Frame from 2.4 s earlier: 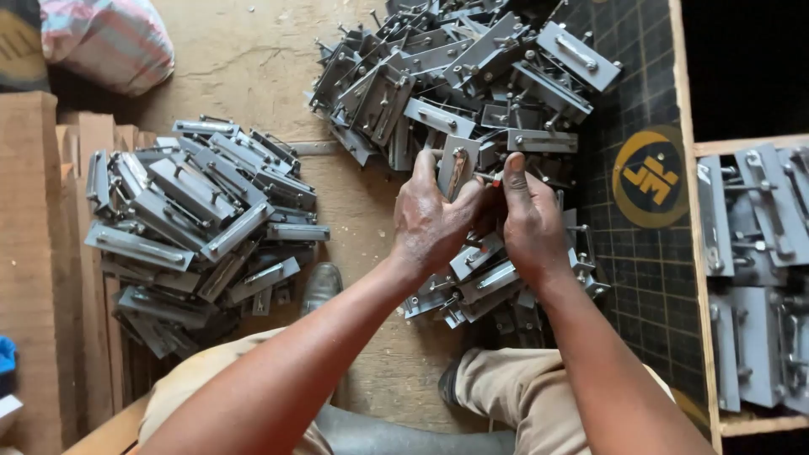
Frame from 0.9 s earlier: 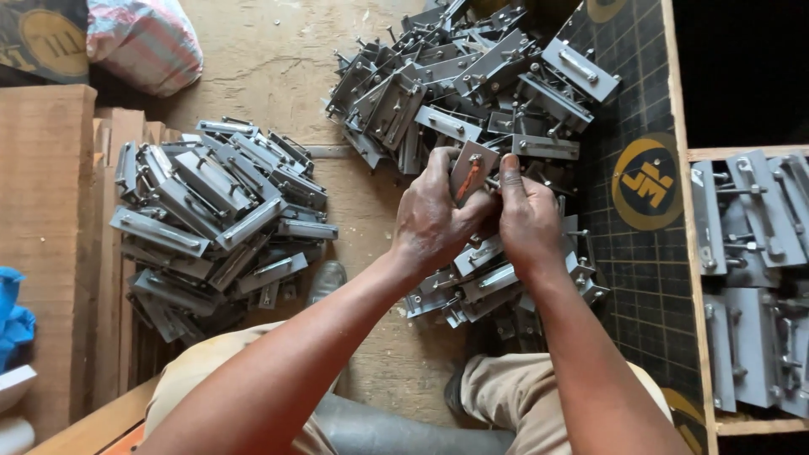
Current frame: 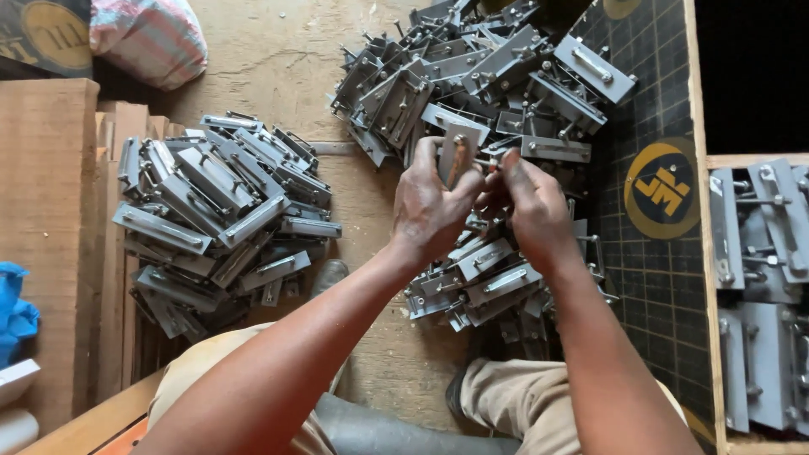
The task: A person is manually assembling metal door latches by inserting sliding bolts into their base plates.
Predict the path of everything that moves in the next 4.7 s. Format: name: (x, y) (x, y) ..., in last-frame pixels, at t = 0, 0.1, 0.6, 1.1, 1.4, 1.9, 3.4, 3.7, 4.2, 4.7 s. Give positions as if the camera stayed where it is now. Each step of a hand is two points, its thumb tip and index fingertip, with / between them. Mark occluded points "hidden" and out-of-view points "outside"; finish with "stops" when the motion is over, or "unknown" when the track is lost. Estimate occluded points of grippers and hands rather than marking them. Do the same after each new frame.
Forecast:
grey metal latch with handle and bolts: (456, 171) (436, 173) (420, 172) (421, 175) (424, 175) (424, 176) (431, 181) stops
left hand: (472, 170)/(453, 149) (464, 153)/(441, 148) (446, 140)/(426, 152) (443, 143)/(425, 154) (447, 143)/(424, 150) (446, 146)/(428, 156) (450, 146)/(433, 158) stops
right hand: (505, 150)/(479, 194) (473, 200)/(475, 200) (461, 208)/(472, 200) (460, 201)/(465, 213) (461, 227)/(469, 198) (466, 213)/(472, 203) (465, 212)/(473, 211) (471, 196)/(480, 240) (459, 209)/(470, 224) (463, 217)/(473, 215)

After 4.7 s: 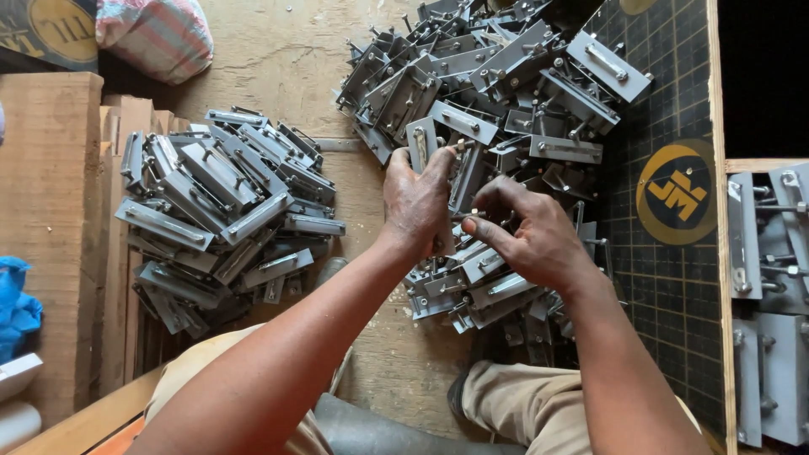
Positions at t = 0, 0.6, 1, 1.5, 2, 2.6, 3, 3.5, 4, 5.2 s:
grey metal latch with handle and bolts: (430, 181) (433, 183) (433, 184) (433, 183) (459, 203) (465, 216) stops
left hand: (454, 148)/(432, 157) (452, 153)/(432, 161) (456, 150)/(436, 159) (455, 145)/(438, 163) (463, 159)/(487, 178) (482, 142)/(487, 184) (490, 158)/(491, 185) (492, 161)/(499, 186) stops
right hand: (463, 217)/(473, 214) (461, 214)/(471, 217) (467, 204)/(477, 236) (461, 205)/(476, 238) (525, 161)/(514, 167) (511, 162)/(495, 201) (530, 155)/(499, 207) (514, 165)/(505, 172) (506, 171)/(497, 188) (509, 164)/(495, 214)

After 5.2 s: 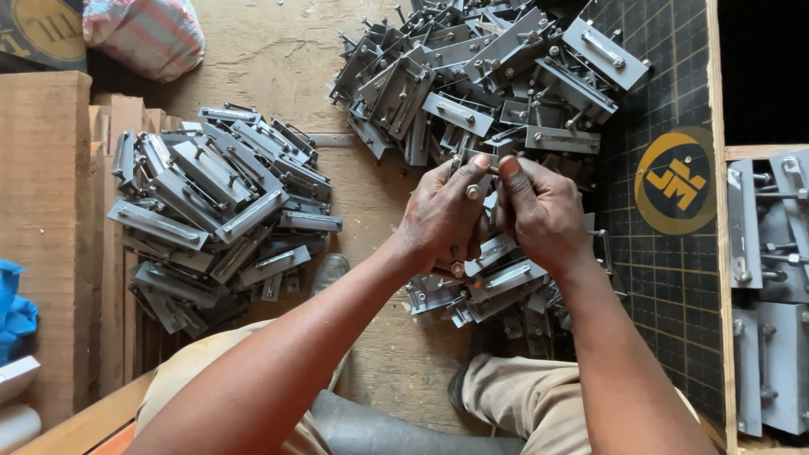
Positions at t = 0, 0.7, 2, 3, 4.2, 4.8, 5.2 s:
grey metal latch with handle and bolts: (465, 215) (467, 216) (468, 217) (423, 182) stops
left hand: (489, 156)/(491, 186) (492, 157)/(496, 189) (493, 158)/(496, 187) (406, 106)/(432, 141) stops
right hand: (504, 158)/(490, 209) (513, 154)/(499, 207) (513, 151)/(490, 203) (461, 208)/(472, 245) (460, 231)/(464, 218) (453, 221)/(465, 234) (453, 205)/(475, 247)

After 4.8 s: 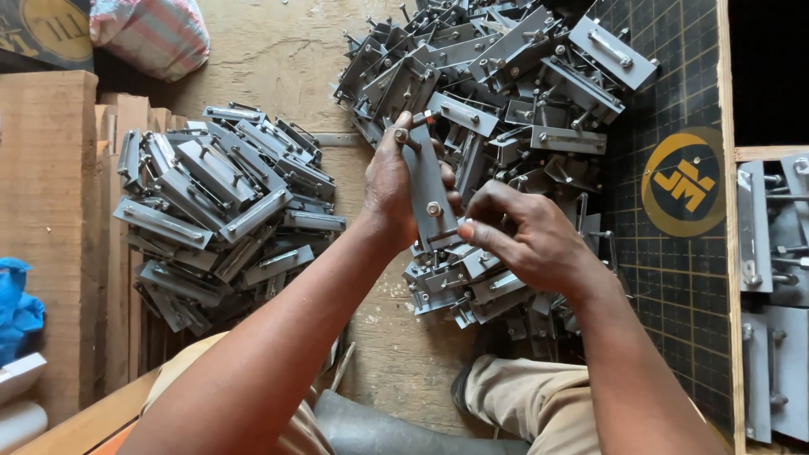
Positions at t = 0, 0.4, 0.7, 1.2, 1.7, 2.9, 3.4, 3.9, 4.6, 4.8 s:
grey metal latch with handle and bolts: (427, 185) (430, 186) (428, 183) (427, 184) (430, 189) (455, 213) (458, 206) (401, 221) (239, 275) (213, 297)
left hand: (407, 112)/(433, 144) (411, 113)/(437, 144) (406, 114)/(433, 143) (408, 114)/(435, 143) (411, 115)/(437, 146) (431, 130)/(471, 148) (408, 189)/(415, 205) (401, 194)/(392, 197) (236, 292)/(220, 275) (220, 310)/(198, 299)
right hand: (457, 224)/(470, 236) (457, 208)/(480, 250) (452, 236)/(464, 227) (449, 221)/(459, 233) (455, 208)/(481, 254) (470, 194)/(465, 183) (491, 192)/(466, 182) (426, 211)/(426, 205) (256, 299)/(254, 270) (228, 316)/(226, 291)

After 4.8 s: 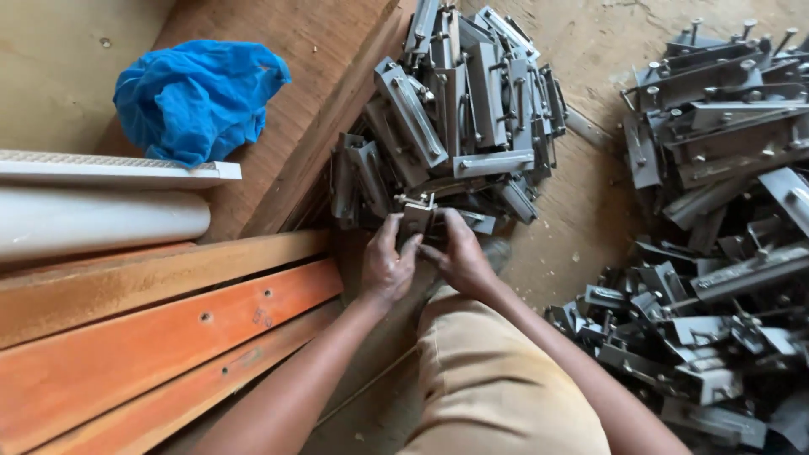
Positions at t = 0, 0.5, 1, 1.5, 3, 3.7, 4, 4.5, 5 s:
left hand: (419, 237)/(405, 212) (429, 228)/(414, 231) (530, 201)/(516, 212) outside outside outside outside outside outside
right hand: (417, 246)/(430, 220) (431, 246)/(439, 237) (542, 298)/(545, 287) outside outside outside outside outside outside

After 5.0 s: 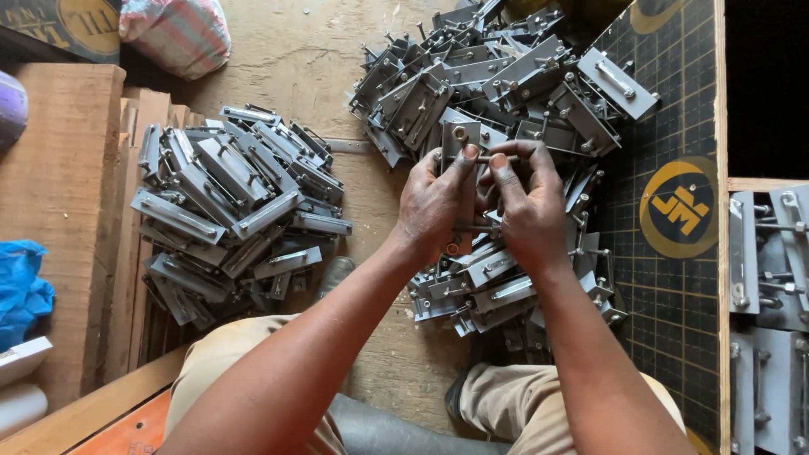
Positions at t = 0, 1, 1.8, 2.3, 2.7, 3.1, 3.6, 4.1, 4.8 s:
grey metal latch with two long bolts: (458, 188) (468, 194) (464, 196) (461, 195) (460, 194) (461, 194) (466, 200) (450, 192) (440, 188)
left hand: (478, 144)/(478, 166) (491, 156)/(490, 178) (481, 158)/(477, 178) (477, 153)/(478, 175) (477, 153)/(478, 174) (478, 156)/(480, 173) (484, 162)/(482, 179) (459, 142)/(462, 161) (436, 140)/(439, 157)
right hand: (495, 156)/(491, 154) (513, 145)/(490, 192) (496, 156)/(480, 199) (488, 158)/(482, 172) (483, 169)/(484, 170) (478, 172)/(480, 172) (501, 154)/(492, 216) (487, 170)/(484, 186) (471, 193)/(484, 227)

